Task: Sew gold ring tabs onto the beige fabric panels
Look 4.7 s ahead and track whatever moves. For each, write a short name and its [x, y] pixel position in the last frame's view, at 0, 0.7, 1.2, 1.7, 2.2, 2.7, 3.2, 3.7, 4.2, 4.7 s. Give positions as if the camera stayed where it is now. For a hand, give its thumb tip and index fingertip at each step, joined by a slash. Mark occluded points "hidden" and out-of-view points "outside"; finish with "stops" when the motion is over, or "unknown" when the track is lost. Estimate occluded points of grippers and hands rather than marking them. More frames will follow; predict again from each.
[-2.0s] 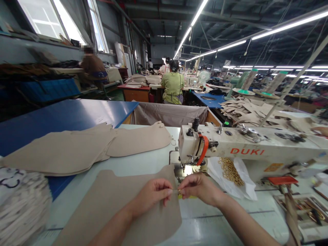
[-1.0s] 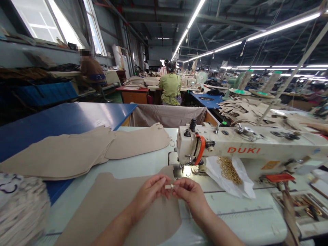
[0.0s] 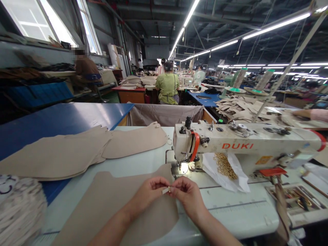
beige fabric panel: [120, 208] [120, 208] [120, 208] [120, 208] [120, 208] [120, 208] [124, 211] [122, 215] stops
small beige tab with gold ring: [167, 190] [169, 192] [172, 189] [173, 195] [174, 194] [177, 192] [171, 182] [172, 180] [173, 181] [175, 181]
left hand: [171, 190]/[170, 188] [168, 194]/[167, 192] [172, 191]/[168, 189] [171, 195]/[170, 197] [171, 195]/[171, 197] [170, 185]/[171, 182] [167, 185]/[169, 178] [170, 181]/[172, 186] stops
right hand: [169, 189]/[172, 189] [172, 193]/[171, 198] [175, 187]/[175, 194] [175, 196]/[177, 194] [178, 194]/[175, 199] [183, 193]/[181, 199] [176, 185]/[175, 186] [175, 183]/[174, 184] [175, 180]/[173, 186] [178, 185]/[175, 187]

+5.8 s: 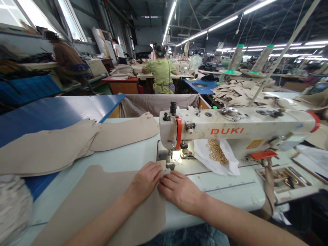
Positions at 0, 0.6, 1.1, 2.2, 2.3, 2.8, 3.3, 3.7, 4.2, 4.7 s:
beige fabric panel: [107, 204] [108, 202] [109, 201] [108, 202] [112, 200] [126, 183] [127, 178] [127, 178] [127, 178] [125, 182]
left hand: [161, 170]/[163, 174] [163, 170]/[165, 174] [164, 170]/[165, 174] [163, 169]/[166, 171] [165, 167]/[168, 170] [171, 157]/[174, 160] [171, 155]/[173, 158] [171, 154]/[173, 157] [171, 155]/[172, 157] [169, 162]/[173, 159]
right hand: [163, 194]/[161, 189] [162, 194]/[160, 190] [162, 193]/[160, 189] [164, 180]/[163, 178] [166, 178]/[165, 177] [171, 168]/[171, 167] [172, 164]/[172, 164] [172, 165]/[172, 165] [172, 165]/[172, 164] [171, 172]/[171, 171]

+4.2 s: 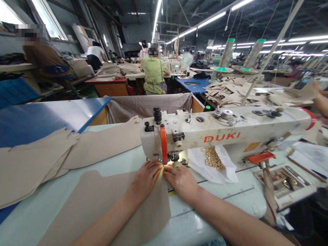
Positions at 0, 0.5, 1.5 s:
beige fabric panel: [108, 204] [104, 210] [108, 202]
left hand: [162, 168]/[164, 169] [159, 176]/[165, 171] [159, 173]/[165, 169]
right hand: [165, 178]/[165, 177] [163, 188]/[163, 186] [162, 184]/[163, 182]

